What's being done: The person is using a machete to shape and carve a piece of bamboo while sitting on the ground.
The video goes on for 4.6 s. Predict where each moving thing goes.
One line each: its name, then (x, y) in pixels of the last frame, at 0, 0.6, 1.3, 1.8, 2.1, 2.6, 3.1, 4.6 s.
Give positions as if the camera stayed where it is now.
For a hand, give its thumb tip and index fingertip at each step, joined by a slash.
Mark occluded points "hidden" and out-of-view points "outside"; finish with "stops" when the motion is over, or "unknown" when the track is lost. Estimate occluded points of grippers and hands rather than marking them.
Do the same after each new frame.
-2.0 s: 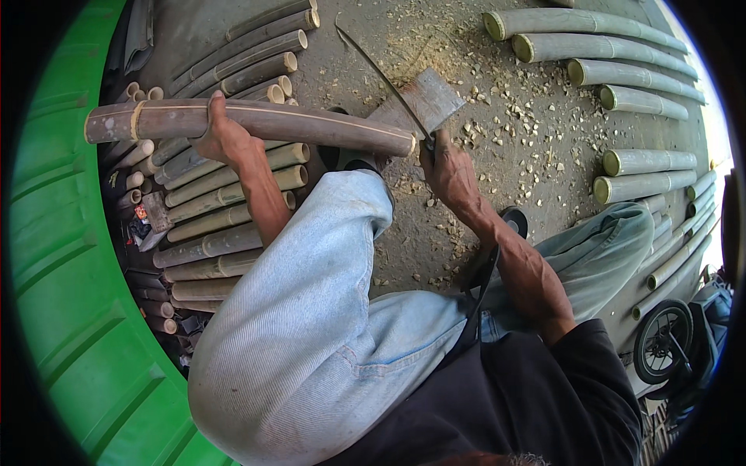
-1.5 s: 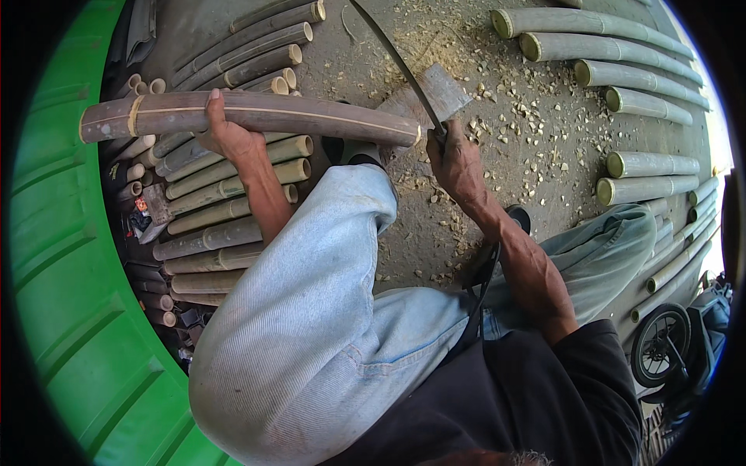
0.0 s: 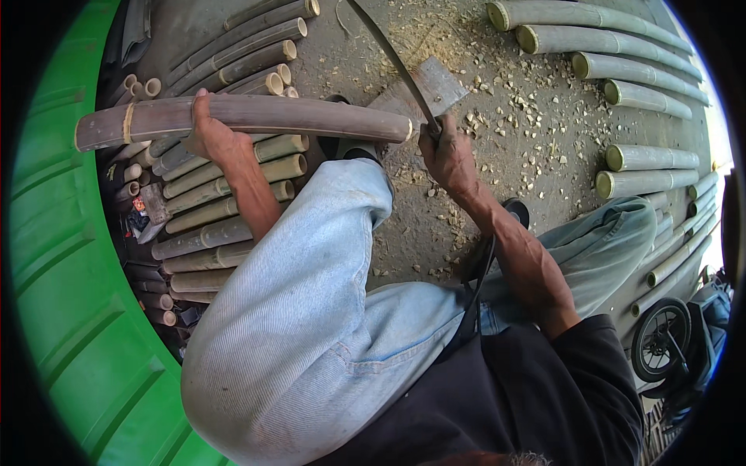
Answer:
machete with dark handle: (401, 68) (411, 108) (398, 89) (402, 70) (406, 105) (398, 92) (404, 110) (394, 64)
left hand: (201, 91)/(203, 93) (202, 95)/(207, 94) (202, 99)/(210, 88) (195, 86)/(192, 90) (193, 93)/(194, 95) (192, 106)/(200, 96) (184, 103)/(190, 103) (187, 119)/(195, 110)
right hand: (424, 137)/(436, 134) (428, 145)/(438, 149) (421, 142)/(432, 141) (425, 135)/(437, 128) (424, 146)/(435, 145) (424, 141)/(436, 143) (429, 154)/(437, 157) (419, 137)/(433, 132)

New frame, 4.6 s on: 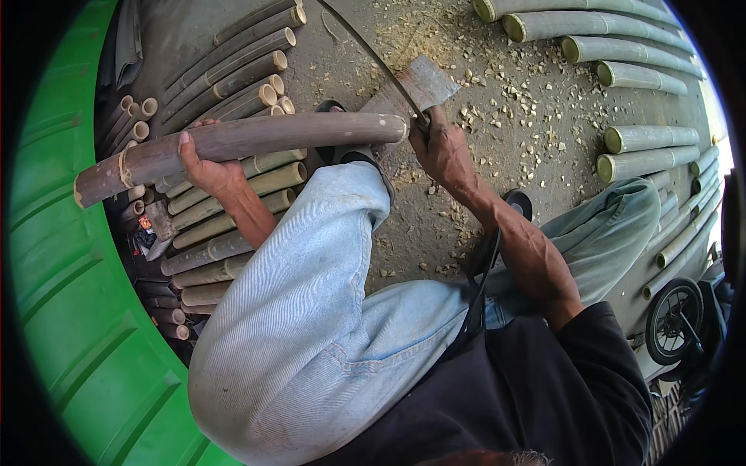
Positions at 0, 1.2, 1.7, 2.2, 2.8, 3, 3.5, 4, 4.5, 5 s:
machete with dark handle: (382, 65) (512, 8) (627, 72) (593, 59) (597, 65) (599, 70) (581, 68) (564, 69) hidden hidden
thick brown-grey bamboo tube: (242, 137) (193, 103) (238, 157) (203, 183) (224, 170) stops
left hand: (183, 137)/(191, 127) (113, 103)/(101, 126) (261, 150)/(259, 125) (271, 142)/(263, 142) (197, 116)/(197, 101) (156, 88)/(151, 63) (336, 186)/(350, 155) (326, 148)/(335, 119) (314, 145)/(321, 115) (311, 142)/(319, 109)
right hand: (414, 136)/(427, 130) (526, 58)/(531, 75) (621, 94)/(619, 113) (596, 84)/(601, 103) (593, 91)/(598, 112) (591, 91)/(594, 112) (572, 85)/(577, 98) (565, 95)/(564, 99) (539, 111)/(541, 115) (538, 112)/(536, 113)

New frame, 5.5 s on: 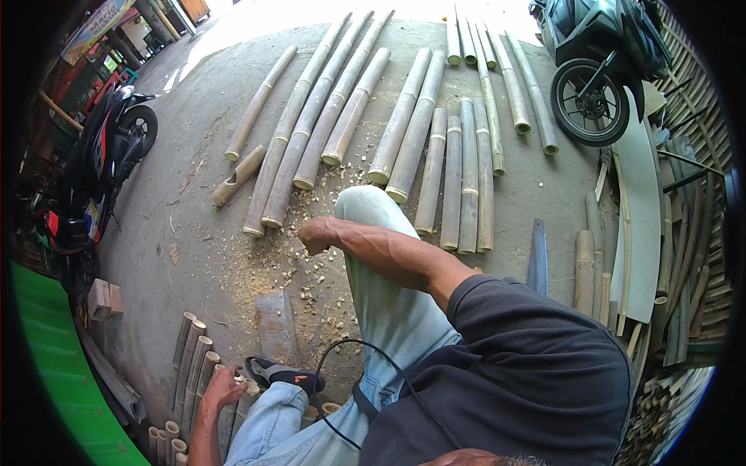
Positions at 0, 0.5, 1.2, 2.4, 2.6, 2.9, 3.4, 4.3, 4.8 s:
left hand: (245, 386)/(237, 368) (246, 386)/(237, 370) (245, 386)/(236, 369) (245, 386)/(236, 369) (245, 387)/(237, 369) (246, 384)/(237, 368) (246, 380)/(239, 371) (242, 370)/(237, 365) (163, 402)/(159, 397)
right hand: (316, 249)/(319, 249) (315, 250)/(317, 249) (315, 249)/(320, 248) (316, 248)/(319, 246) (317, 247)/(322, 243) (320, 242)/(327, 241) (319, 238)/(333, 232) (317, 235)/(332, 228) (309, 235)/(314, 225)

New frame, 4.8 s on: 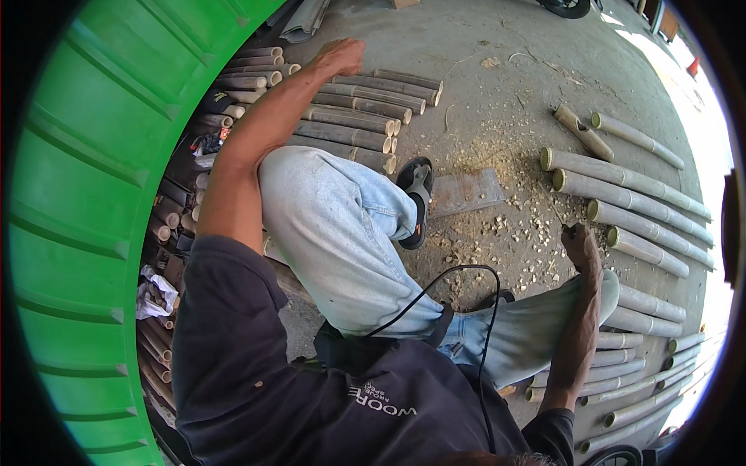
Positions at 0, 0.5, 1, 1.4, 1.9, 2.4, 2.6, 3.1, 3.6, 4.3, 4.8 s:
machete with dark handle: (558, 218) (553, 218) (539, 210) (541, 198) (543, 208) (543, 204) (541, 204) (541, 201) (550, 211) (554, 178) (458, 160)
grey-green bamboo tube: (408, 79) (408, 79) (408, 79) (408, 79) (398, 83) (394, 77) (399, 76) (455, 118) (482, 154) (476, 154) (462, 158)
left hand: (351, 63)/(354, 58) (374, 87)/(376, 87) (405, 107)/(408, 101) (414, 80)/(417, 76) (421, 91)/(426, 89) (429, 88)/(437, 78) (440, 93)/(450, 83) (467, 193)/(472, 189) (445, 230)/(457, 227) (445, 210)/(432, 182) (407, 215)/(398, 183)
right hand: (566, 231)/(572, 235) (566, 248)/(571, 245) (560, 244)/(563, 235) (558, 228)/(560, 220) (561, 236)/(562, 228) (561, 233)/(561, 228) (557, 234)/(559, 226) (556, 229)/(558, 220) (564, 242)/(566, 233) (564, 227)/(571, 223) (485, 190)/(492, 191)

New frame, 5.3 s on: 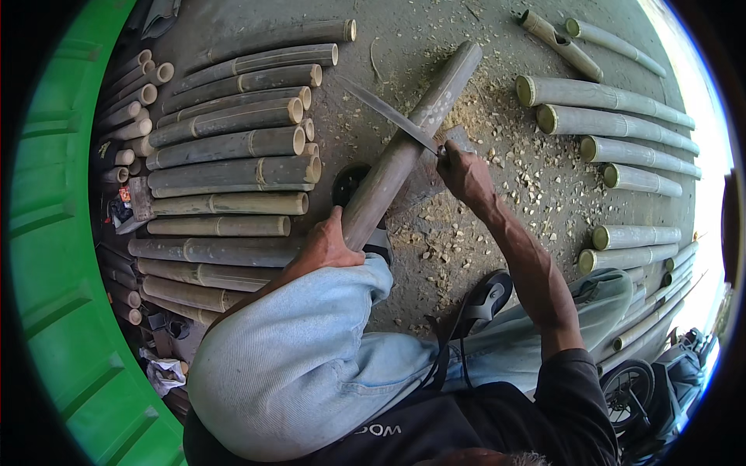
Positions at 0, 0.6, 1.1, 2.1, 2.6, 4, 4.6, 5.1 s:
machete with dark handle: (399, 120) (402, 124) (394, 130) (411, 111) (404, 116) (402, 110) (403, 106) (405, 105)
grey-green bamboo tube: (413, 136) (413, 138) (410, 138) (408, 136) (401, 141) (400, 136) stops
left hand: (360, 255)/(336, 210) (362, 257)/(341, 213) (365, 260)/(348, 215) (362, 258)/(365, 221) (360, 253)/(371, 230) (363, 251)/(368, 217) (355, 243)/(370, 229) (356, 240)/(374, 232)
right hand: (439, 163)/(446, 159) (444, 163)/(453, 159) (443, 170)/(450, 163) (445, 158)/(453, 155) (446, 157)/(452, 155) (441, 154)/(448, 148) (439, 153)/(445, 147) (442, 147)/(451, 146)

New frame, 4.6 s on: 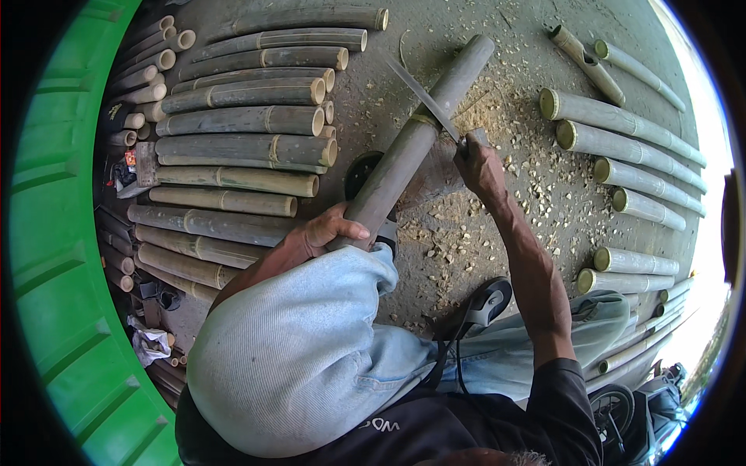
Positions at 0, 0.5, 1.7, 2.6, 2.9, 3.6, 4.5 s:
machete with dark handle: (428, 101) (430, 100) (424, 98) (394, 123) (409, 110) (399, 124) (416, 99)
left hand: (365, 233)/(380, 220) (366, 230)/(384, 224) (368, 239)/(377, 217) (373, 238)/(366, 210) (371, 240)/(371, 209) (369, 241)/(376, 220) (374, 237)/(343, 190)

